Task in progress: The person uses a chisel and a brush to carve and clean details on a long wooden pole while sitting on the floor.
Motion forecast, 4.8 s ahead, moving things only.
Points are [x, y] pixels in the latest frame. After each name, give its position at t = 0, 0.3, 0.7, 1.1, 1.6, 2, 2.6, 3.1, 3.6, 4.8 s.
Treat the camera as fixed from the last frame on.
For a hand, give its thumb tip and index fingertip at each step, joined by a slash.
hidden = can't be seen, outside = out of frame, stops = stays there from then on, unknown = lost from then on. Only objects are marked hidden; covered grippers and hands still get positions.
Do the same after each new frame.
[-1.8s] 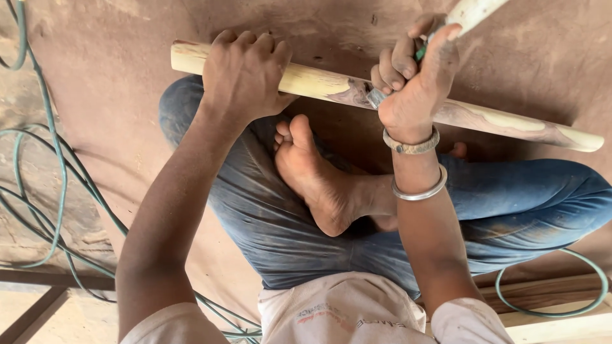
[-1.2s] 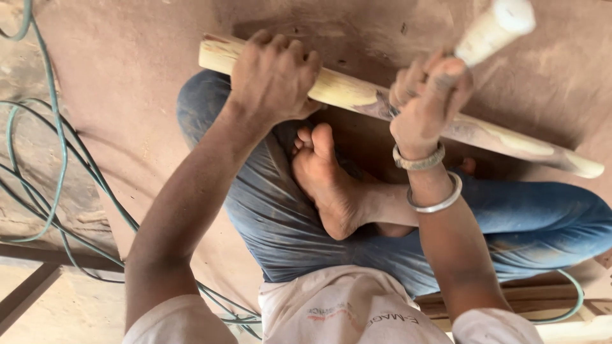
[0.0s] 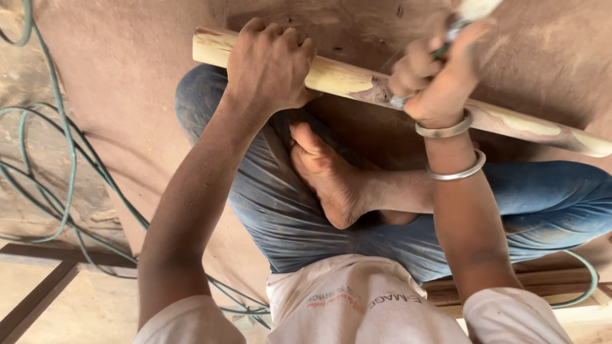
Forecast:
long pale wooden pole: [404, 96] [400, 94] [399, 90] [397, 97] [406, 84] [401, 77] [411, 91] [425, 96] [435, 96] [426, 97]
white-handled chisel: [445, 46] [464, 52] [401, 68] [403, 52] [495, 27] [453, 32] [458, 30] [485, 41] [488, 36] [476, 41]
left hand: [298, 77]/[291, 61] [301, 81]/[295, 56] [299, 75]/[294, 57] [295, 77]/[290, 59] [352, 77]/[354, 62] [384, 31]/[387, 16] [386, 74]/[415, 65] [366, 94]/[404, 36] [373, 94]/[410, 64] [368, 97]/[404, 79]
right hand: [490, 35]/[434, 60] [502, 56]/[447, 54] [400, 95]/[380, 86] [430, 41]/[395, 72] [535, 23]/[477, 42] [486, 19]/[442, 43] [501, 5]/[448, 26] [526, 32]/[475, 44] [527, 22]/[474, 45] [518, 30]/[463, 41]

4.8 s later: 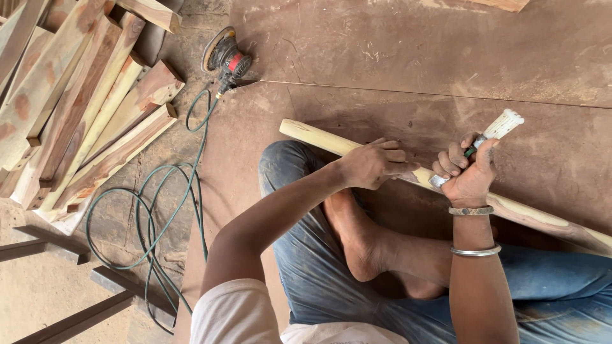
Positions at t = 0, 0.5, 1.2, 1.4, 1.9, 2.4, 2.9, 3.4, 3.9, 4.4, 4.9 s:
left hand: [396, 179]/[422, 167] [397, 177]/[422, 167] [398, 175]/[421, 168] [400, 176]/[420, 169] [399, 176]/[422, 169] [394, 175]/[424, 166] [393, 177]/[420, 167] [397, 180]/[419, 167] [392, 180]/[423, 169] [397, 178]/[423, 167] [323, 103]/[385, 94]

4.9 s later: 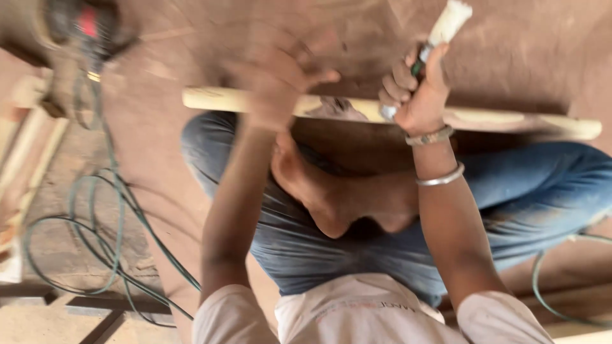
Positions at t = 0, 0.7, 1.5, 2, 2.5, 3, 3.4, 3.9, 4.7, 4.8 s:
long pale wooden pole: [387, 112] [367, 113] [365, 118] [365, 119] [369, 117] [373, 120] [373, 118] [381, 114] [401, 124] [404, 125]
white-handled chisel: [423, 59] [404, 78] [388, 64] [409, 87] [426, 93] [447, 86] [410, 90] [425, 81] [469, 84] [477, 81]
left hand: [225, 58]/[300, 25] [332, 128]/[332, 67] [327, 130]/[310, 107] [328, 129]/[310, 111] [328, 130]/[306, 111] [323, 130]/[312, 110] [328, 132]/[312, 108] [342, 129]/[324, 107] [352, 129]/[348, 111] [351, 123]/[346, 112]
right hand: [453, 45]/[414, 70] [426, 67]/[395, 85] [398, 46]/[382, 66] [429, 80]/[403, 83] [450, 92]/[418, 86] [482, 85]/[437, 82] [426, 85]/[406, 86] [440, 77]/[414, 79] [464, 81]/[453, 97] [471, 76]/[456, 90]

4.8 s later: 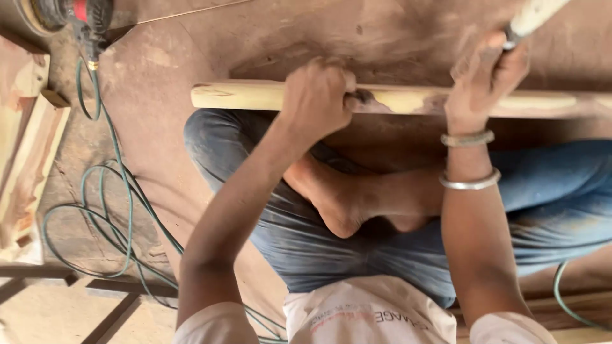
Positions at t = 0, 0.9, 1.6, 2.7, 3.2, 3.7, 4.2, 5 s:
long pale wooden pole: [416, 100] [422, 98] [422, 96] [420, 93] [421, 89] [407, 99] [415, 102] [406, 90]
white-handled chisel: [507, 43] [502, 42] [497, 41] [493, 51] [488, 33] [483, 54] [504, 46] [507, 17]
left hand: [354, 102]/[348, 90] [340, 99]/[335, 83] [345, 97]/[343, 99] [335, 95]/[324, 80] [345, 106]/[344, 103] [347, 101]/[347, 92] [346, 69]/[340, 66] [340, 98]/[336, 100]
right hand: [499, 38]/[480, 54] [496, 38]/[475, 36] [493, 36]/[472, 40] [488, 52]/[471, 42] [470, 41]/[473, 33] [473, 60]/[467, 47] [494, 55]/[490, 43] [504, 27]/[476, 33]

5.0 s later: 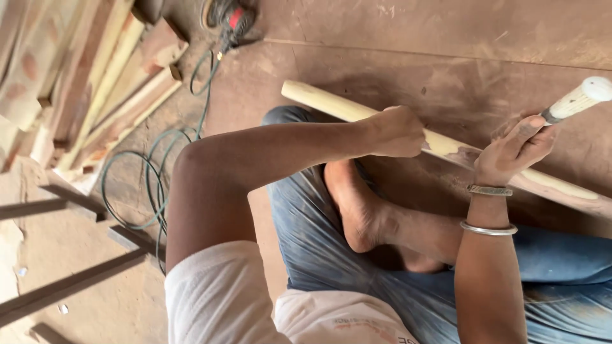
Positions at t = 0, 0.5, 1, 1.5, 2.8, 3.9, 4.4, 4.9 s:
long pale wooden pole: [451, 150] [453, 155] [453, 155] [446, 154] [462, 163] [444, 151] [452, 141] [453, 136]
white-handled chisel: [545, 118] [539, 121] [541, 122] [536, 120] [536, 124] [542, 129] [531, 129] [538, 125]
left hand: [396, 139]/[392, 139] [395, 140]/[392, 136] [391, 133]/[398, 131] [404, 143]/[403, 145] [409, 144]/[408, 144] [383, 148]/[385, 114] [400, 137]/[407, 107] [391, 126]/[402, 105]
right hand: [541, 121]/[519, 125] [535, 124]/[515, 127] [536, 123]/[517, 129] [530, 121]/[514, 127] [530, 126]/[514, 124] [550, 114]/[538, 119] [524, 128]/[520, 121] [507, 121]/[514, 114]

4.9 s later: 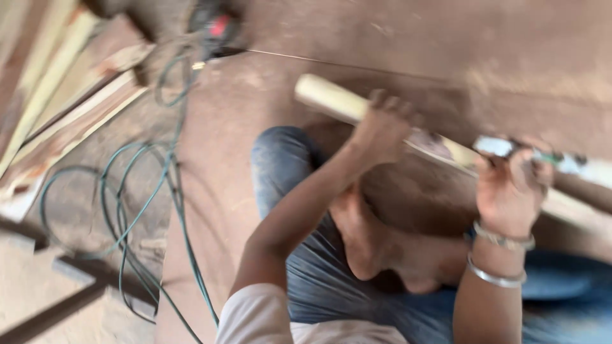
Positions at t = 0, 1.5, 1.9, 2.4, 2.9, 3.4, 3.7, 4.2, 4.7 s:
long pale wooden pole: [464, 157] [455, 167] [453, 166] [448, 163] [450, 164] [447, 159] [448, 160] [452, 162] [458, 164]
white-handled chisel: [555, 159] [497, 161] [493, 153] [490, 148] [493, 143] [494, 147] [498, 139] [497, 151] [499, 154]
left hand: [402, 142]/[414, 122] [408, 157]/[408, 133] [410, 158]/[403, 129] [399, 159]/[387, 125] [400, 160]/[388, 128] [405, 156]/[396, 121] [406, 155]/[400, 126] [410, 157]/[404, 127] [414, 158]/[409, 125]
right hand: [528, 153]/[530, 144] [448, 152]/[459, 147] [444, 149]/[449, 149] [450, 152]/[446, 149] [455, 149]/[453, 151] [455, 145]/[456, 150] [448, 146]/[453, 147] [451, 153]/[455, 144] [450, 146]/[462, 126]

